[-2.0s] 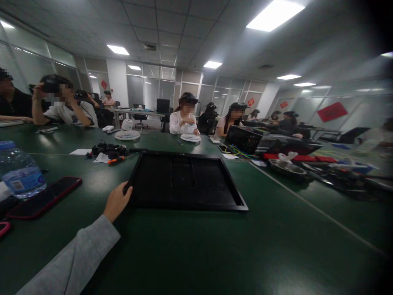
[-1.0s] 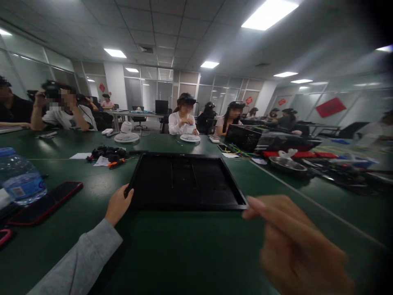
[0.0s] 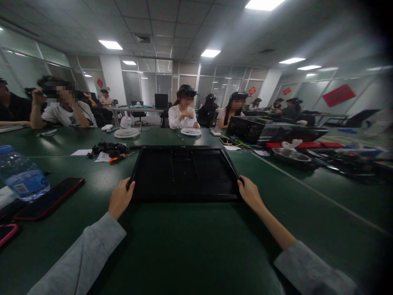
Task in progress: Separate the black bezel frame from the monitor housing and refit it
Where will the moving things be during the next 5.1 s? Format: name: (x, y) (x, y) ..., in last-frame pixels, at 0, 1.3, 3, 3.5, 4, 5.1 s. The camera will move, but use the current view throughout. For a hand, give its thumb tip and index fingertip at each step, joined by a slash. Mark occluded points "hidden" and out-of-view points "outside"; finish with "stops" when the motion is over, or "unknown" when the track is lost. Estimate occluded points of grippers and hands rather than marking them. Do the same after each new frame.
black rectangular bezel frame: (184, 172) (180, 175) hidden hidden (276, 171) hidden
black plastic monitor housing: (184, 172) (180, 174) hidden hidden (274, 172) (274, 172)

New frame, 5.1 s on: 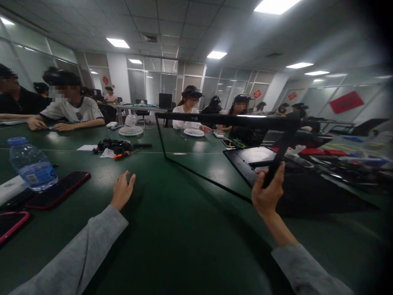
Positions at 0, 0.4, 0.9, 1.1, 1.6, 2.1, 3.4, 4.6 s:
black rectangular bezel frame: hidden (196, 160) (185, 175) (184, 176) (184, 178) (185, 178) (185, 155) (192, 169)
black plastic monitor housing: (276, 176) (276, 176) (276, 176) (276, 176) (276, 176) (276, 176) hidden (190, 174)
left hand: (133, 176)/(129, 171) (136, 175)/(132, 170) (136, 182)/(133, 178) (136, 183)/(133, 178) (136, 184)/(133, 179) (136, 183)/(133, 179) (146, 183)/(141, 182) (155, 195)/(151, 189)

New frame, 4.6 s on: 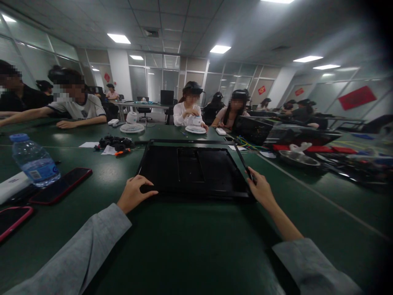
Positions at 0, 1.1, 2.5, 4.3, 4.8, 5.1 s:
left hand: (156, 192)/(152, 186) (140, 179)/(138, 172) (137, 178)/(136, 173) (132, 174)/(127, 170) stops
right hand: (248, 178)/(248, 167) (243, 180)/(242, 172) (240, 181)/(239, 172) unknown

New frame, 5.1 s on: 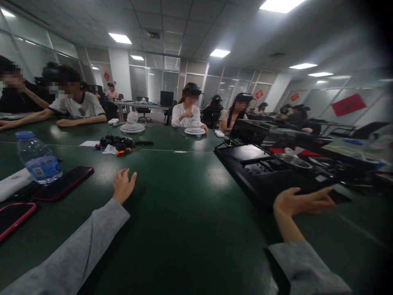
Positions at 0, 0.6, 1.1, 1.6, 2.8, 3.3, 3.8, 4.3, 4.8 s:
black rectangular bezel frame: hidden (219, 151) (187, 180) (183, 177) (183, 168) (183, 150) (186, 153) (189, 165) (188, 170)
black plastic monitor housing: hidden (264, 172) (264, 172) (264, 172) hidden hidden (187, 170) stops
left hand: (134, 173)/(130, 169) (135, 171)/(127, 165) (136, 176)/(130, 165) (133, 180)/(135, 171) (150, 186)/(147, 184) (147, 177)/(143, 175) (148, 179)/(143, 176) (154, 189)/(151, 183) (155, 194)/(150, 188)

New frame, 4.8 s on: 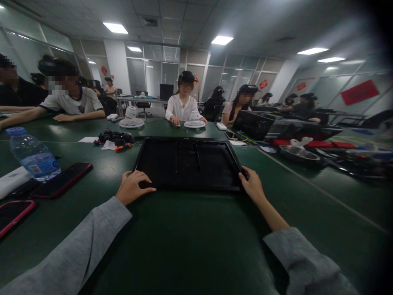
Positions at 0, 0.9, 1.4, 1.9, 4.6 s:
black rectangular bezel frame: (189, 164) (188, 164) (187, 165) (182, 165) (193, 146)
black plastic monitor housing: (189, 165) (188, 164) (186, 165) (182, 165) (280, 168)
left hand: (155, 189)/(149, 184) (139, 171)/(138, 167) (137, 169)/(132, 168) (132, 168)/(130, 165) (131, 164)/(116, 153)
right hand: (240, 174)/(240, 167) (238, 173)/(238, 168) (238, 172)/(239, 166) (231, 172)/(235, 164) (256, 165)/(273, 153)

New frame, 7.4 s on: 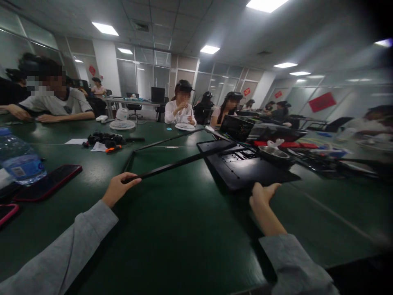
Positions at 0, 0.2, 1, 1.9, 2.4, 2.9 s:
black rectangular bezel frame: (175, 153) (174, 149) (180, 156) (174, 168) (174, 161) (176, 165)
black plastic monitor housing: hidden (224, 161) (173, 166) stops
left hand: (141, 179)/(137, 177) (139, 177)/(135, 175) (142, 182)/(138, 178) (123, 176)/(118, 168) (121, 172)/(121, 166) (123, 177)/(123, 172)

